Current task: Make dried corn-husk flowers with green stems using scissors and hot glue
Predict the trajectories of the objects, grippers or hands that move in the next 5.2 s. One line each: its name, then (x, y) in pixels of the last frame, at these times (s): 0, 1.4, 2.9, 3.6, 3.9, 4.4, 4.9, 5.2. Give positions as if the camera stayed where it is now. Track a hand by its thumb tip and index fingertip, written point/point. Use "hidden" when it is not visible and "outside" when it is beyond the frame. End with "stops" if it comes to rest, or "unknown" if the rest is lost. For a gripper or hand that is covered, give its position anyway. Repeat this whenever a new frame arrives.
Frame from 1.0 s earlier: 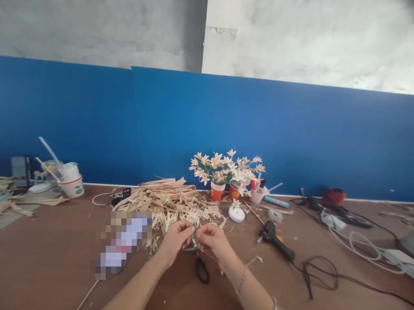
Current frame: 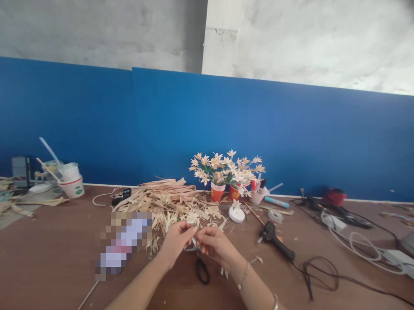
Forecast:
left hand: (198, 226)/(195, 234) (197, 226)/(195, 231) (198, 233)/(197, 232) (199, 239)/(198, 241) (198, 234)/(196, 238) (197, 230)/(195, 235) (200, 235)/(197, 241) (197, 229)/(194, 235)
right hand: (197, 235)/(198, 240) (196, 232)/(198, 237) (202, 234)/(198, 237) (202, 243)/(200, 242) (202, 242)/(200, 236) (203, 235)/(200, 236) (200, 241)/(199, 246) (199, 241)/(197, 235)

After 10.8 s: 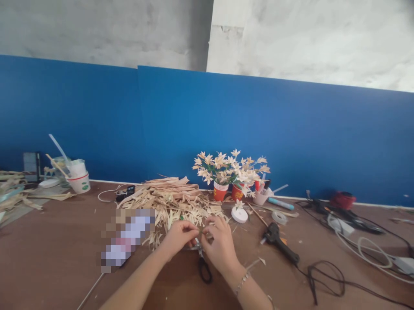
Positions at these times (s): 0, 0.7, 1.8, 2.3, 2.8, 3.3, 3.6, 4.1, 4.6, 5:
corn-husk flower with green stem and leaves: (201, 232) (200, 236) (201, 232) (201, 231) (201, 231) (200, 236) (202, 241) (202, 237) (201, 235) (201, 231)
left hand: (200, 232)/(198, 234) (200, 234)/(199, 234) (204, 235)/(200, 238) (203, 233)/(199, 235) (201, 231)/(199, 230) (200, 233)/(199, 233) (201, 238)/(198, 238) (200, 241)/(199, 243) (201, 234)/(194, 232) (200, 231)/(199, 233)
right hand: (206, 234)/(203, 236) (201, 238)/(203, 241) (208, 233)/(205, 236) (207, 231)/(205, 234) (204, 233)/(204, 238) (200, 238)/(203, 243) (202, 245)/(203, 246) (202, 248)/(202, 245) (200, 238)/(204, 241) (200, 235)/(203, 238)

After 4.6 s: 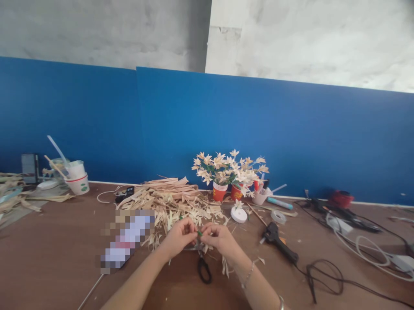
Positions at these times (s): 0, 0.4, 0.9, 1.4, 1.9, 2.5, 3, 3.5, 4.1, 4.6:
black hot glue gun: (276, 239) (276, 239) (276, 239) (276, 239) (276, 239) (276, 239) (276, 239) (276, 239) (280, 234) (235, 233)
left hand: (200, 234)/(193, 232) (200, 231)/(199, 234) (197, 229)/(195, 234) (199, 240)/(195, 244) (203, 241)/(202, 241) (197, 233)/(199, 234) stops
right hand: (199, 239)/(204, 241) (199, 236)/(202, 239) (206, 227)/(204, 232) (198, 235)/(197, 235) (202, 228)/(204, 233) (203, 232)/(203, 235) (203, 232)/(206, 242) (263, 220)/(268, 235) (283, 240)/(285, 235) (230, 233)/(231, 234)

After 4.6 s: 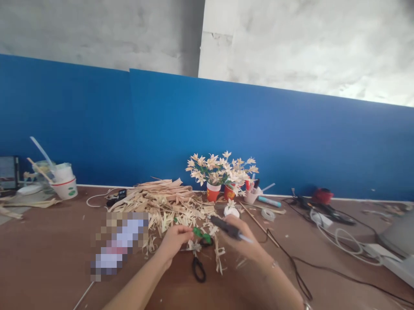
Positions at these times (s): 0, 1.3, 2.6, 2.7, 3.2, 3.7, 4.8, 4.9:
black hot glue gun: (228, 229) (211, 239) (262, 231) (263, 228) (265, 235) stops
right hand: (223, 231)/(224, 232) (213, 243)/(212, 245) (266, 240)/(268, 233) (268, 240)/(269, 234) (209, 230)/(202, 221) (198, 234)/(197, 237) stops

